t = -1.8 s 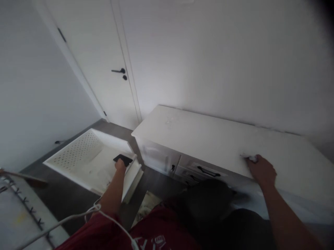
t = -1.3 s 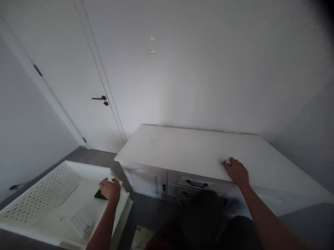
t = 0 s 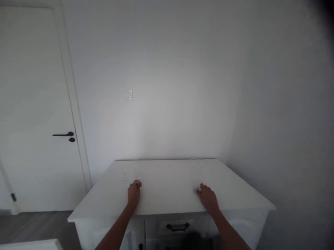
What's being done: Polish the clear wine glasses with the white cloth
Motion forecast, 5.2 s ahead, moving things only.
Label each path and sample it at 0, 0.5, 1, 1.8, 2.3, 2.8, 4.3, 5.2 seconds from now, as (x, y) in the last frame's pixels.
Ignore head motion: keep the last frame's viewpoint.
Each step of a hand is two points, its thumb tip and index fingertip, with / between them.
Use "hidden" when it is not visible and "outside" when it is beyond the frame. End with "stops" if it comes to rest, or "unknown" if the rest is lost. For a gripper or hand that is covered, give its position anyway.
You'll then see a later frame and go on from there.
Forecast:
white cloth: (198, 190) (193, 181) (166, 182) (168, 184) (167, 182) (166, 183) hidden (166, 181)
small clear wine glass: (137, 183) hidden hidden (163, 189) (163, 188) (163, 189) (163, 190) (162, 186)
left hand: (139, 184)/(141, 184) (153, 187)/(156, 184) (152, 188)/(154, 185) (161, 192)/(160, 189) stops
right hand: (201, 190)/(200, 186) (192, 181)/(190, 182) (166, 183)/(166, 177) (165, 181)/(167, 179) (165, 179)/(165, 181) (165, 180)/(165, 183) unknown

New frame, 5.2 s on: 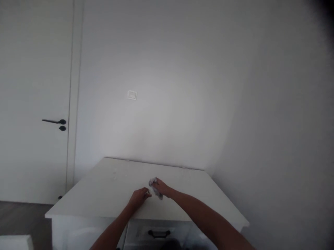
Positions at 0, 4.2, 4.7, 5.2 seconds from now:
white cloth: (156, 187) (132, 233) (164, 243) (159, 232)
small clear wine glass: (151, 191) (128, 230) (156, 242) (155, 222)
left hand: (148, 195)/(149, 195) (119, 234)/(125, 226) outside (149, 223)/(143, 236)
right hand: (150, 184)/(152, 185) (133, 231)/(133, 220) (164, 244)/(159, 233) unknown

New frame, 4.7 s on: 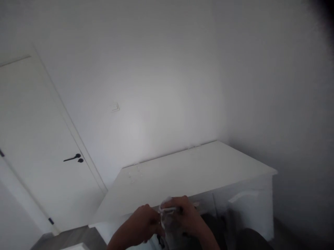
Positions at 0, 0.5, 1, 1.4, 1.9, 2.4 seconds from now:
white cloth: (169, 215) (165, 208) (162, 203) (159, 202) (166, 197) (157, 223)
small clear wine glass: (163, 217) (165, 203) (158, 209) (156, 212) (161, 212) (157, 228)
left hand: (162, 229)/(158, 235) (159, 205)/(158, 217) (161, 216)/(163, 219) (159, 211)/(162, 225) (157, 221)/(160, 228) (154, 237)/(157, 241)

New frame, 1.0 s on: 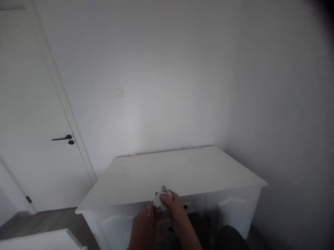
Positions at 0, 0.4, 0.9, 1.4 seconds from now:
white cloth: (162, 199) (160, 198) (166, 194) (157, 219)
small clear wine glass: (156, 205) (156, 208) (158, 209) (154, 224)
left hand: (157, 211)/(159, 215) (160, 207)/(159, 221) (153, 216)/(155, 223) (148, 231)/(151, 235)
right hand: (160, 194)/(159, 191) (159, 196)/(158, 187) (170, 183)/(170, 177) (159, 222)/(154, 198)

